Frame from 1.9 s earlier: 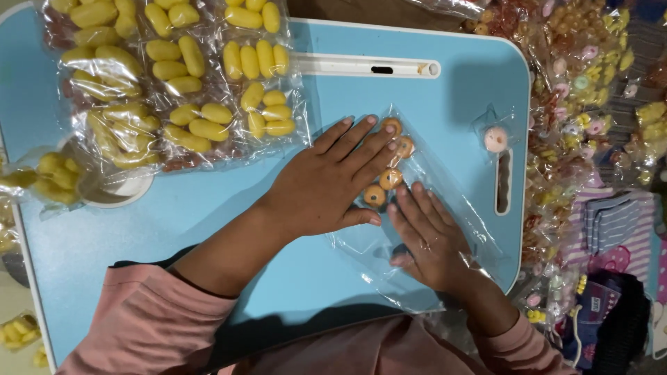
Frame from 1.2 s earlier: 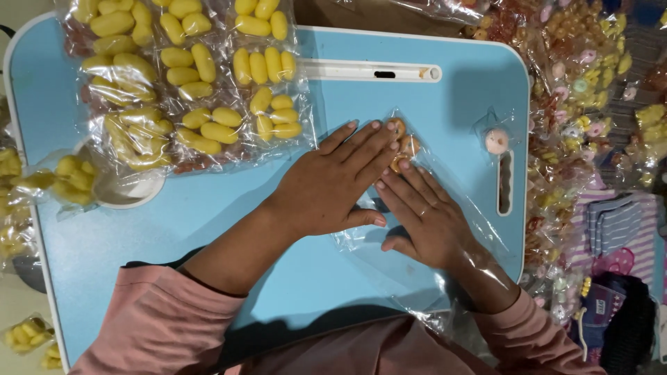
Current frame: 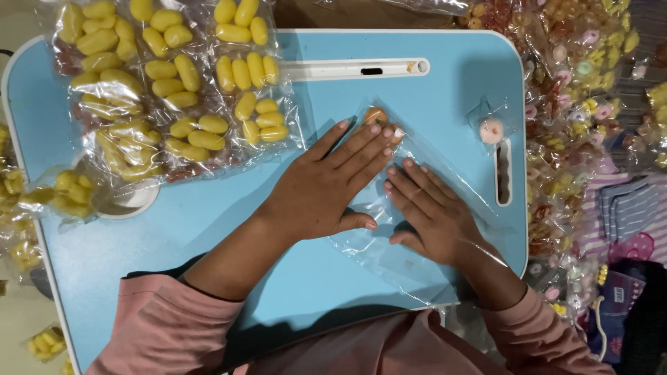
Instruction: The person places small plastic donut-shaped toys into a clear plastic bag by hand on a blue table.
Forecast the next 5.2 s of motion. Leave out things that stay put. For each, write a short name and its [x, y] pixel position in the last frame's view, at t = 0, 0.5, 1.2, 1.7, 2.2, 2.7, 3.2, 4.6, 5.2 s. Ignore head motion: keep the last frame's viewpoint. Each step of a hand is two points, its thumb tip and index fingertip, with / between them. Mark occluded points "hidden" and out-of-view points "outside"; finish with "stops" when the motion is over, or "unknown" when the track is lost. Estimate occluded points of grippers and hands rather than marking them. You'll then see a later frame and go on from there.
large clear plastic bag: [401, 211] [402, 207] [422, 210] [412, 206] [412, 206] [412, 206] [412, 206] [411, 194] [426, 209]
packet of brown toy donuts: [379, 130] [379, 129] [397, 128] [407, 126] [407, 126] [407, 126] [407, 126] [407, 126] [405, 134]
packet of brown toy donuts: hidden hidden hidden hidden hidden hidden [555, 140] [454, 228] [415, 210]
left hand: [384, 229]/[394, 148] [397, 224]/[387, 152] [406, 220]/[395, 149] [394, 220]/[388, 149] [394, 214]/[380, 149] [396, 217]/[388, 150] [399, 204]/[400, 137] [487, 281]/[472, 296] [372, 214]/[390, 154]
right hand: [386, 243]/[385, 186] [376, 237]/[378, 183] [478, 138]/[491, 99] [461, 176]/[466, 150] [556, 153]/[567, 149] [502, 165]/[504, 148] [559, 150]/[560, 145] [478, 273]/[460, 237] [438, 227]/[433, 194]

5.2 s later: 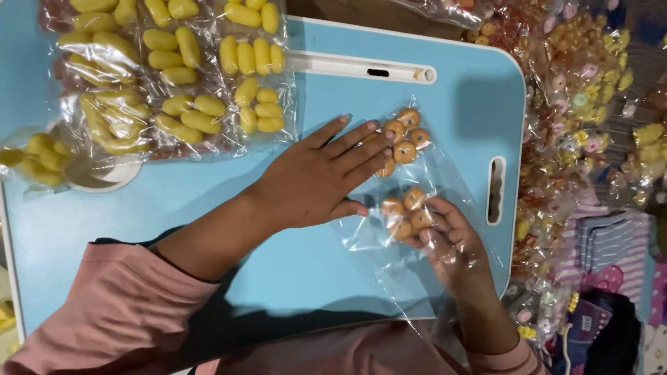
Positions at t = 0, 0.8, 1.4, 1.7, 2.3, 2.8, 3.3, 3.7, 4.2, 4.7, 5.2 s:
large clear plastic bag: [417, 214] [425, 207] [425, 206] [424, 200] [415, 201] [411, 195] [416, 193] [402, 200] [404, 192] [404, 192] [392, 190]
packet of brown toy donuts: [406, 134] [408, 131] [407, 127] [405, 122] [398, 117] [400, 114] [405, 114] [409, 117] [401, 110] stops
packet of brown toy donuts: [406, 213] [379, 183] [380, 169] [378, 150] [368, 143] [372, 134] [376, 134] [373, 137] stops
left hand: [364, 212]/[389, 153] [365, 212]/[391, 149] [369, 214]/[392, 144] [373, 211]/[403, 162] [369, 216]/[397, 155] [377, 223]/[399, 152] [379, 221]/[405, 155] [371, 225]/[401, 156] [346, 231]/[358, 170] [375, 230]/[381, 184] [404, 279]/[447, 245]
right hand: [428, 233]/[425, 200] [389, 254]/[378, 213] [400, 244]/[397, 197] [387, 236]/[392, 183] [373, 235]/[368, 195] [386, 226]/[389, 174] [380, 221]/[390, 174] [412, 264]/[442, 222] [534, 234]/[539, 227] [501, 219]/[516, 215] [531, 253]/[526, 235]

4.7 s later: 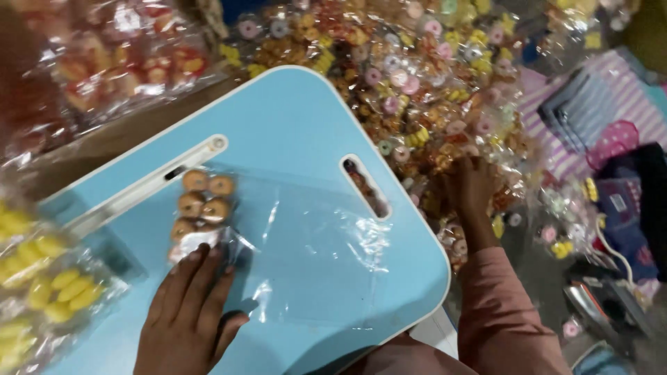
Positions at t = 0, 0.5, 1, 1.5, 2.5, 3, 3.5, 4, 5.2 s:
large clear plastic bag: [281, 250] [275, 251] [282, 247] [287, 236] [284, 244] [282, 245] [287, 243] stops
packet of brown toy donuts: [194, 242] [194, 242] [194, 242] [194, 242] [194, 242] [194, 242] [194, 242] [194, 252] [207, 240]
packet of brown toy donuts: hidden [424, 227] [380, 244] [318, 252] [224, 269] [211, 277] [209, 289] [188, 301] [193, 298]
left hand: [249, 319]/[231, 273] [318, 336]/[320, 293] [230, 304]/[189, 253] [228, 329]/[193, 284] [213, 332]/[156, 282] [206, 330]/[169, 282] [215, 340]/[176, 292] [210, 350]/[191, 304] [240, 360]/[203, 299]
right hand: [444, 174]/[456, 161] [439, 225]/[429, 207] [399, 236]/[395, 228] [339, 249]/[330, 230] [264, 274]/[244, 262] [255, 278]/[220, 260] [244, 286]/[212, 259] [263, 262]/[239, 232] [261, 254]/[231, 229]

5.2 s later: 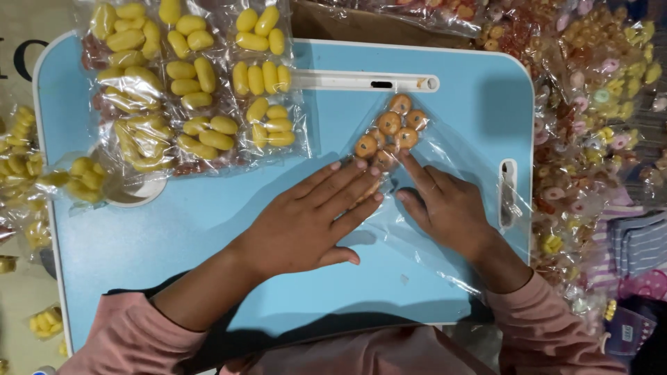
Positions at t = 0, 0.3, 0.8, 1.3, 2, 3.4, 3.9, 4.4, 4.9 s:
large clear plastic bag: [422, 198] [429, 196] [426, 201] [432, 205] [429, 205] [426, 219] [424, 216] [430, 205] [430, 205]
packet of brown toy donuts: [402, 121] [407, 120] [403, 122] [405, 127] [406, 121] [402, 138] [406, 129] [396, 119] [396, 119]
packet of brown toy donuts: [373, 152] hidden hidden hidden hidden [376, 156] [378, 143] [367, 138] [356, 134]
left hand: [365, 262]/[382, 195] [393, 235]/[404, 156] [389, 233]/[406, 164] [386, 233]/[403, 168] [413, 218]/[428, 149] [415, 243]/[437, 177] [404, 229]/[439, 169] [400, 245]/[428, 178] [392, 238]/[414, 180]
right hand: [401, 190]/[404, 155] [411, 184]/[423, 129] [411, 199]/[417, 164] [378, 239]/[370, 197] [395, 232]/[401, 172] [394, 241]/[409, 174] [429, 270]/[441, 227] [576, 262]/[587, 244] [498, 207]/[530, 198]

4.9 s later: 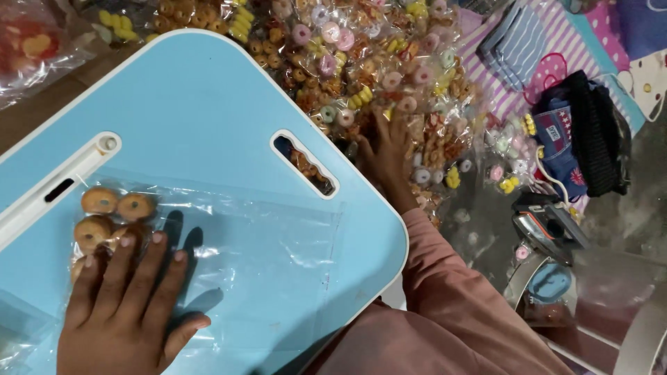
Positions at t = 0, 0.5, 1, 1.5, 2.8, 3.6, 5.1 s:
large clear plastic bag: [208, 271] [208, 271] [208, 271] [163, 277] [136, 279] [172, 315] [194, 289]
packet of brown toy donuts: [114, 217] [114, 217] [114, 217] [114, 217] [114, 217] [75, 223] [78, 229]
packet of brown toy donuts: hidden hidden hidden [403, 108] [284, 301] [246, 310] [163, 236]
left hand: [212, 320]/[182, 252] [208, 320]/[180, 259] [206, 318]/[179, 258] [254, 354]/[231, 300] [212, 330]/[207, 349] [150, 315]/[91, 271] [175, 314]/[142, 252]
right hand: [359, 136]/[377, 107] [375, 93]/[391, 69] [425, 138]/[429, 124] [402, 125]/[409, 138] [314, 365]/[284, 317] [299, 321]/[258, 325] [489, 157]/[486, 151]

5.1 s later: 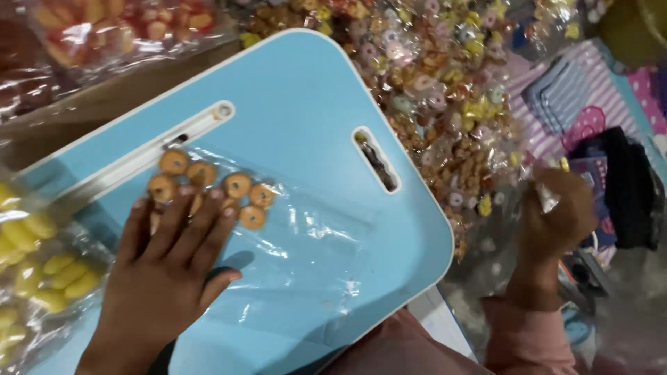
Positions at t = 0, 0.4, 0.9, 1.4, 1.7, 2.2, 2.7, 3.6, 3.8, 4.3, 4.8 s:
large clear plastic bag: [266, 245] [266, 245] [266, 245] [266, 245] [266, 245] [266, 245] [266, 245] [266, 245] [266, 245] [266, 245] [250, 252]
packet of brown toy donuts: hidden hidden hidden hidden hidden hidden hidden hidden [437, 130] [405, 255] [333, 239]
packet of orange toy biscuits: hidden hidden hidden hidden [453, 106] [329, 130] [569, 85] hidden hidden hidden hidden
left hand: [244, 271]/[233, 207] [241, 272]/[229, 208] [239, 269]/[222, 208] [240, 271]/[226, 212] [244, 270]/[228, 209] [240, 272]/[223, 213] [249, 271]/[235, 212] [249, 260]/[237, 203] [249, 264]/[234, 206] [249, 285]/[234, 209] [248, 297]/[223, 207]
right hand: [541, 182]/[541, 174] [446, 172]/[441, 157] [469, 134]/[468, 135] [417, 163]/[419, 164] [467, 123]/[477, 118] [351, 113]/[340, 110] [544, 104]/[556, 116] [405, 148]/[410, 122] [438, 137]/[437, 131] [411, 248]/[401, 222] [375, 254]/[356, 223]

